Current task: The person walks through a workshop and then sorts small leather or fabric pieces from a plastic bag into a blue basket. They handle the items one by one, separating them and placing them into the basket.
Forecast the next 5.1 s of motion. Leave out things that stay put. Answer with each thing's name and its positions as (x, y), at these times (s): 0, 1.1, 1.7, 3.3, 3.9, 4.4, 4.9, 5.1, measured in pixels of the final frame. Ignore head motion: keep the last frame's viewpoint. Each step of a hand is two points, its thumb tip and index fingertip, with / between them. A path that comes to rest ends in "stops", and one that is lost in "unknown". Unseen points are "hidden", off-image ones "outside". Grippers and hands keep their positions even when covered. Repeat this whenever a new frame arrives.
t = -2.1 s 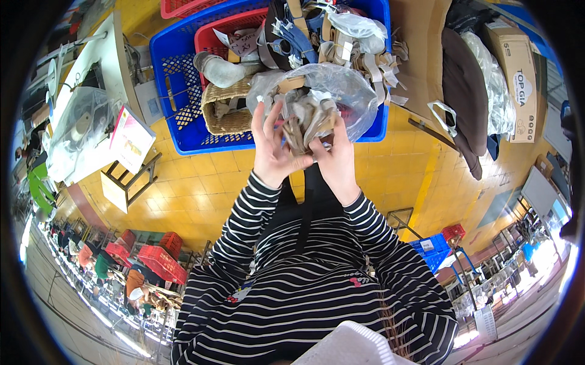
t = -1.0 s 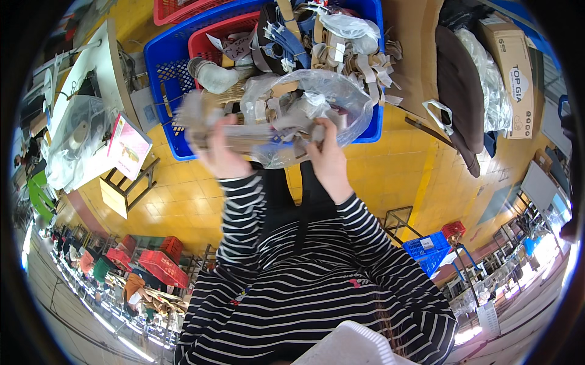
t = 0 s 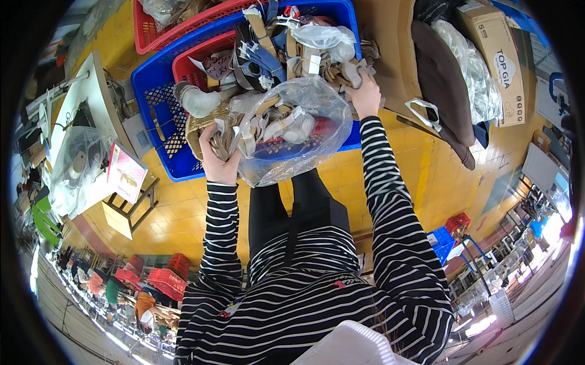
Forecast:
stack of grey-brown strips: (224, 139) (225, 135) (187, 129) (221, 136) (152, 254) (169, 331) (151, 323) (143, 319)
clear plastic bag of beige strips: (292, 130) (279, 132) (273, 120) (294, 131) (268, 142) (268, 142) hidden hidden
bunch of beige strips with white tags: (352, 75) (314, 147) (292, 116) (286, 128) hidden hidden hidden hidden
left hand: (236, 150)/(214, 125) (239, 144)/(219, 121) (202, 143)/(179, 125) (241, 148)/(216, 125) (141, 268)/(116, 220) (163, 338)/(145, 315) (148, 326)/(139, 315) (142, 321)/(137, 312)
right hand: (347, 88)/(358, 71) (307, 165)/(306, 128) (378, 119)/(374, 111) (284, 153)/(287, 130) (292, 146)/(288, 122) (160, 332)/(149, 325) (139, 323)/(139, 321) (132, 320)/(133, 318)

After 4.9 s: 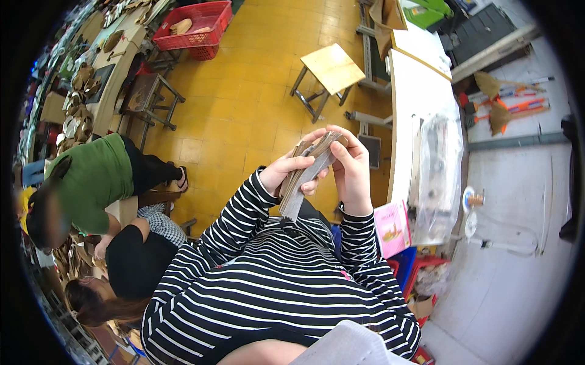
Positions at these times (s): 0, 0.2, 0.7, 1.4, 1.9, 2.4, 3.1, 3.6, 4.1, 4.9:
stack of grey-brown strips: (306, 172) (300, 113) (286, 5) outside outside outside outside outside outside outside
left hand: (309, 157)/(324, 134) (296, 93)/(302, 82) outside outside outside outside outside outside outside outside
right hand: (332, 145)/(326, 131) (324, 83)/(315, 77) outside outside outside outside outside outside outside outside

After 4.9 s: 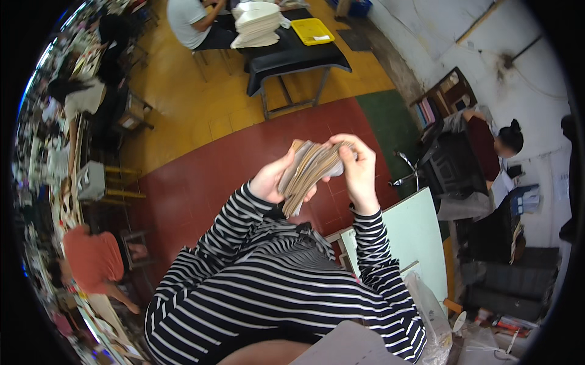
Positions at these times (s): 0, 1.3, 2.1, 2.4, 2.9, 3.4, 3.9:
stack of grey-brown strips: (309, 172) outside outside outside outside outside outside
left hand: (290, 142)/(324, 151) (399, 7)/(401, 14) outside outside outside outside outside
right hand: (340, 143)/(331, 137) outside outside outside outside outside outside

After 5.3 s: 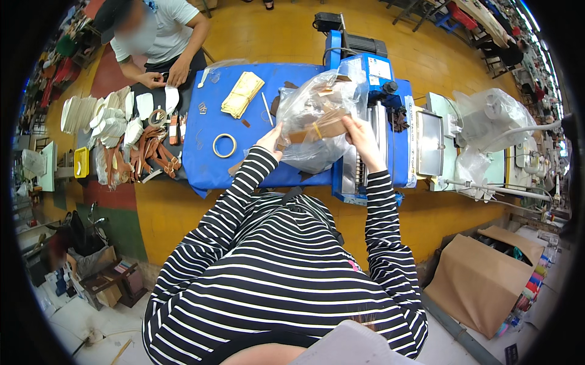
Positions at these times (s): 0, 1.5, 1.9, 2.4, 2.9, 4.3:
clear plastic bag of brown leather pieces: (318, 120) (319, 118) (311, 121) (317, 123) (318, 123) (305, 125)
bundle of tan and gold leather pieces: hidden hidden hidden (345, 138) (324, 133) (297, 135)
left hand: (275, 152)/(279, 121) (282, 147)/(282, 117) (278, 149)/(276, 119) (279, 148)/(274, 121) (310, 140)/(309, 127) (302, 149)/(292, 143)
right hand: (341, 120)/(335, 124) (313, 145)/(309, 131) (329, 103)/(338, 85) (327, 150)/(329, 143) (332, 138)/(338, 131) (333, 123)/(341, 118)

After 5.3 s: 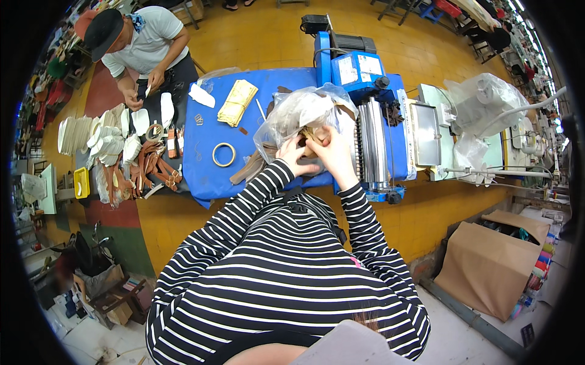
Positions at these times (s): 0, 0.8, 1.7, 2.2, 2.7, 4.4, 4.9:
bundle of tan and gold leather pieces: (311, 137) (327, 146) (307, 136) (331, 135) (344, 134) hidden hidden
left hand: (316, 170)/(308, 146) (309, 168)/(309, 157) (286, 138)/(283, 125) (297, 130)/(290, 115) (305, 127)/(301, 113) (284, 109)/(277, 94) (290, 106)/(285, 93)
right hand: (312, 142)/(322, 130) (354, 143)/(346, 138) (307, 143)/(314, 134) (332, 135)/(342, 128) (345, 132)/(353, 125) (330, 125)/(323, 117) (324, 116)/(327, 111)

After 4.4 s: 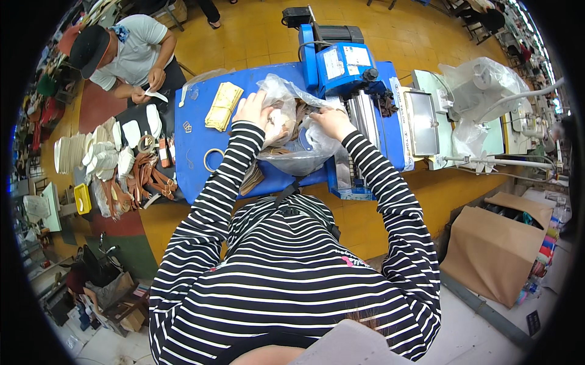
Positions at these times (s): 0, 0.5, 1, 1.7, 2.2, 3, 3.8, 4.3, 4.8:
clear plastic bag of brown leather pieces: (297, 128) (294, 128) (294, 128) (295, 129) (294, 131) (291, 146) (295, 130) (274, 138) (274, 138)
banded bundle of long brown leather pieces: hidden hidden hidden hidden (324, 99) (305, 101) (245, 122) (246, 148) (268, 169)
left hand: (269, 112)/(261, 97) (275, 108)/(269, 95) (276, 114)/(270, 101) (282, 114)/(276, 101) (286, 118)/(281, 104) (291, 119)/(282, 112) (226, 120)/(234, 104) (237, 146)/(248, 135) (269, 167)/(277, 165)
right hand: (319, 122)/(312, 114) (313, 113)/(315, 107) (321, 109)/(322, 107) (326, 108)/(326, 108) (348, 88)/(349, 87) (341, 97)/(338, 95) (332, 87)/(327, 86) (295, 137)/(296, 114) (277, 143)/(278, 128)

